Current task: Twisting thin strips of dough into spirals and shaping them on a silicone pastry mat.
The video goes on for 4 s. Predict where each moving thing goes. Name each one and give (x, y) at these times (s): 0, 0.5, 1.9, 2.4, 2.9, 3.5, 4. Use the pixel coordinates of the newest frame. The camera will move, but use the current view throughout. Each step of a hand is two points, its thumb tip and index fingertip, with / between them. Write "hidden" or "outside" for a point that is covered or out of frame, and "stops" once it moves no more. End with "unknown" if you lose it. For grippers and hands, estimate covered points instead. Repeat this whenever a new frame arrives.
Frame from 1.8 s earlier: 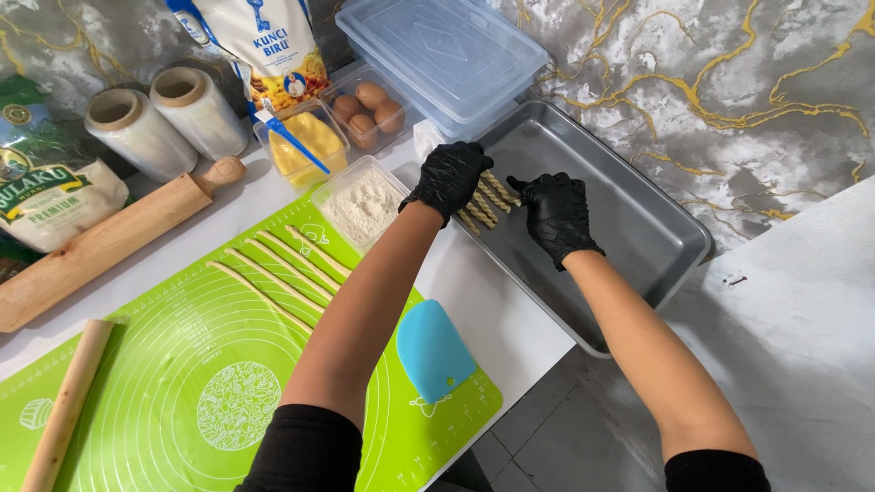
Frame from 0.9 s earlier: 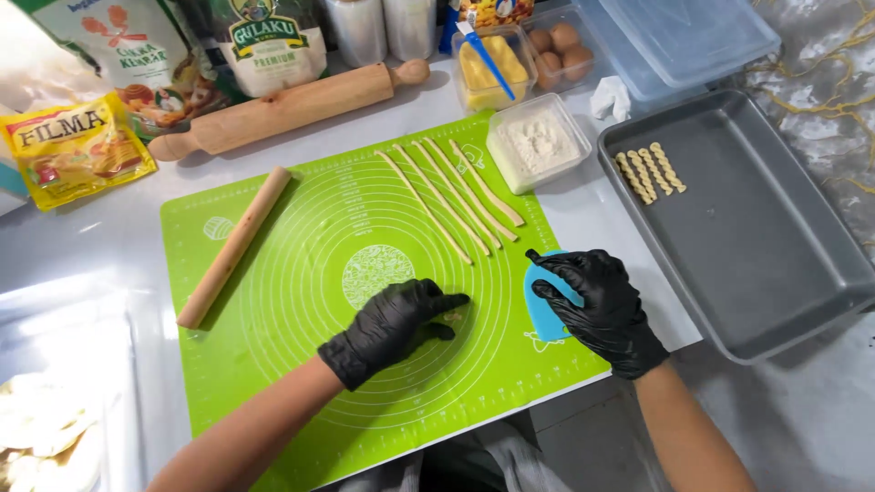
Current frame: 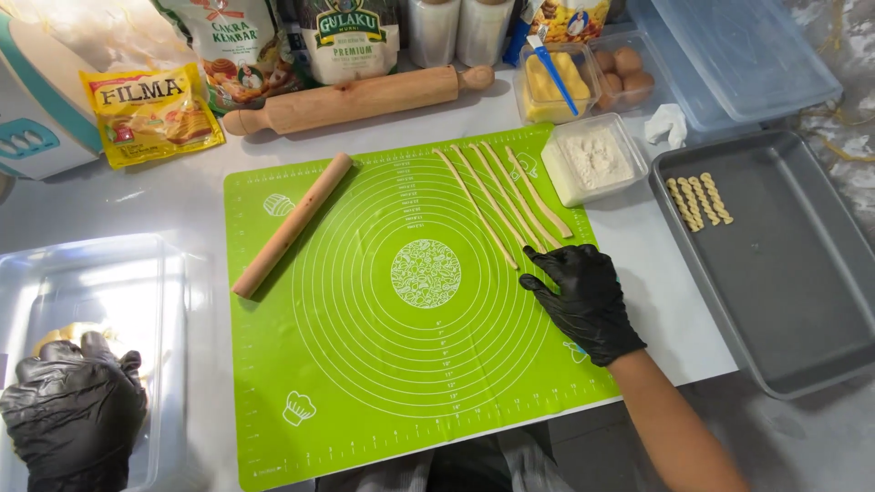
thin dough strip: (476, 208) (476, 208) (447, 310) (443, 309) (433, 309) (431, 310) (440, 321)
left hand: (138, 329)/(89, 295) (420, 158)/(421, 140) (359, 311)/(360, 309) (352, 333)/(337, 282) (369, 340)/(360, 290) (367, 334)/(358, 286) (367, 318)/(365, 286)
right hand: (524, 278)/(526, 253) (510, 263)/(514, 244) (530, 299)/(529, 284) (539, 300)/(546, 258) (487, 320)/(501, 262) (491, 375)/(504, 325) (496, 357)/(521, 314)

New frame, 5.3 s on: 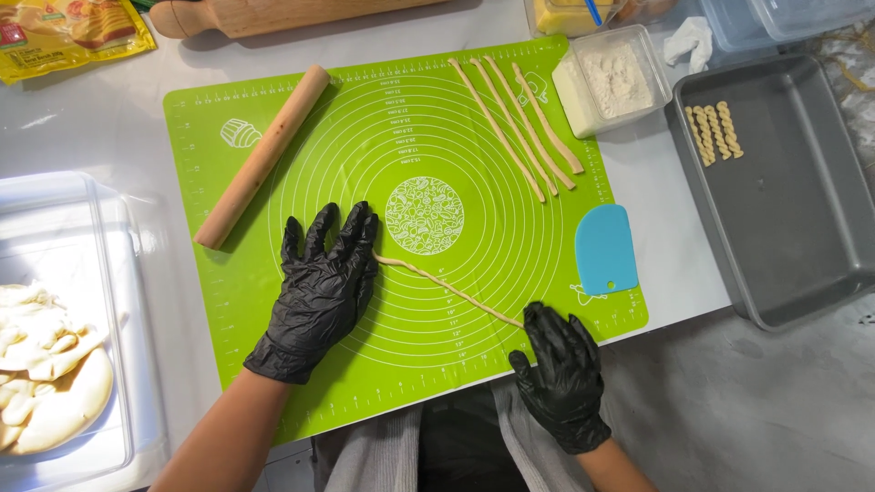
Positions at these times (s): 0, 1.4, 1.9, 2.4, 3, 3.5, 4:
thin dough strip: (448, 287) (441, 248) (440, 248) (433, 250) (433, 262) (435, 282) (420, 285)
left hand: (369, 263)/(374, 220) (336, 248)/(340, 237) (354, 250)/(345, 224) (345, 245)/(341, 218) (335, 248)/(342, 213) (335, 239)/(339, 214) (337, 233)/(338, 225)
right hand: (511, 349)/(530, 315) (530, 250)/(535, 237) (536, 279)/(534, 246) (499, 299)/(514, 242) (501, 305)/(523, 250) (510, 333)/(532, 291) (505, 355)/(504, 332)

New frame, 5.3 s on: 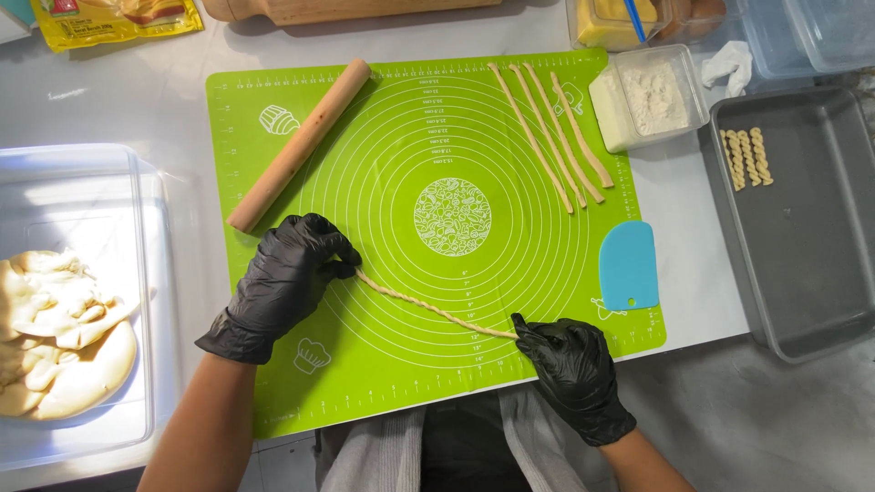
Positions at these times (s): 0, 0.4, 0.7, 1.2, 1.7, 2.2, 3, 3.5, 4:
thin dough strip: (435, 309) (455, 243) (453, 241) (458, 250) (448, 258) (452, 263) (441, 274) (447, 278) (448, 282)
left hand: (348, 270)/(355, 261) (355, 232)/(362, 220) (358, 228)/(351, 221) (364, 221)/(359, 223) (345, 235)/(352, 213) (351, 241)/(363, 211) (348, 238)/(356, 216) (360, 230)/(364, 218) (352, 230)/(358, 222)
right hand: (526, 334)/(514, 313) (550, 259)/(551, 232) (547, 239)/(549, 212) (534, 305)/(550, 260) (520, 321)/(534, 272) (525, 321)/(541, 272) (525, 345)/(527, 320) (521, 330)/(532, 308) (531, 338)/(540, 330)

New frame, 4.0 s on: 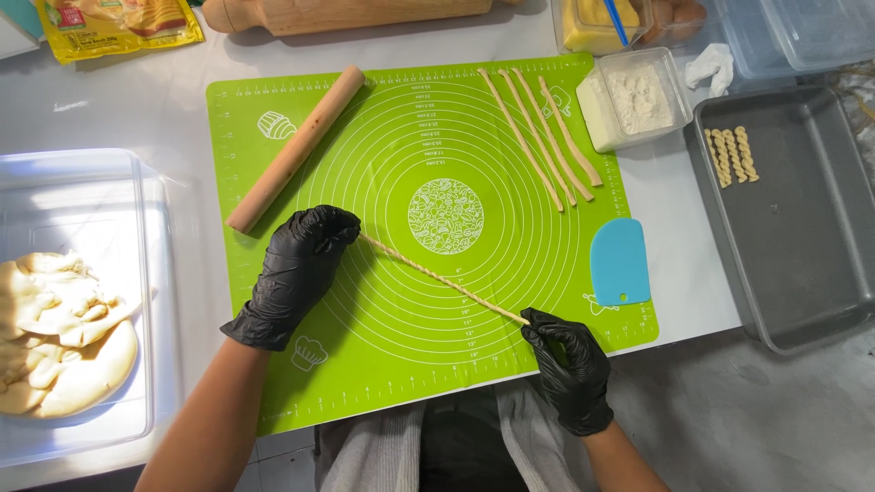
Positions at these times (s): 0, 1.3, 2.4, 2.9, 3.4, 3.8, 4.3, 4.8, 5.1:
thin dough strip: (443, 280) hidden (481, 263) (484, 256) (472, 262) (472, 261) (474, 259) (477, 255) (470, 256)
left hand: (349, 231)/(355, 224) (520, 263)/(502, 270) (458, 251)/(474, 252) (449, 250)/(453, 234) (437, 260)/(441, 245) (439, 255)/(443, 241) (446, 256)/(452, 244) (444, 256)/(450, 242) (443, 257)/(446, 241)
right hand: (525, 335)/(534, 326) (517, 267)/(520, 253) (554, 267)/(547, 236) (555, 267)/(543, 233) (501, 261)/(510, 236) (512, 259)/(517, 252) (494, 265)/(509, 246) (490, 249)/(506, 218) (480, 271)/(493, 233)

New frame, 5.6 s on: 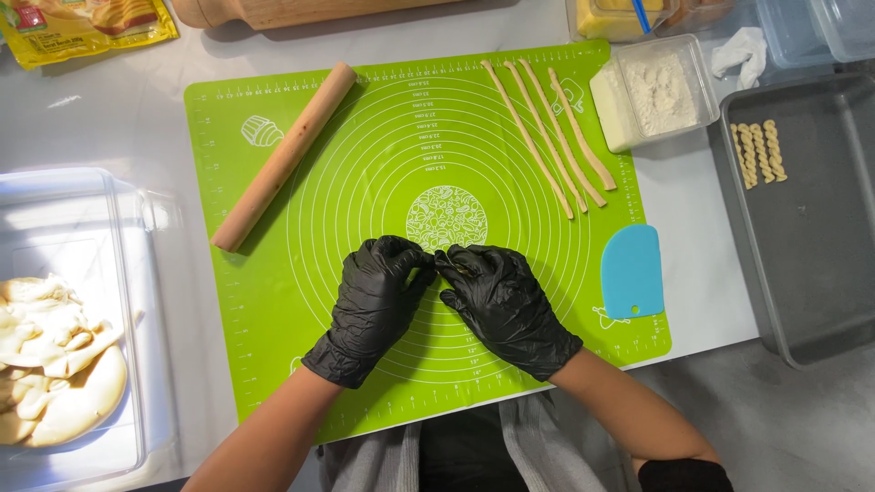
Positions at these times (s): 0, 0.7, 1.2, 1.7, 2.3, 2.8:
thin dough strip: hidden hidden hidden (444, 274) (458, 275) (468, 276)
left hand: (433, 266)/(431, 259) (436, 275)/(419, 254) (444, 271)/(425, 258) (432, 276)/(425, 267) (425, 265)/(413, 261) (436, 279)/(434, 255)
right hand: (435, 286)/(452, 245) (439, 293)/(453, 252) (445, 294)/(455, 253) (451, 289)/(459, 250) (458, 289)/(462, 253) (506, 296)/(508, 262)

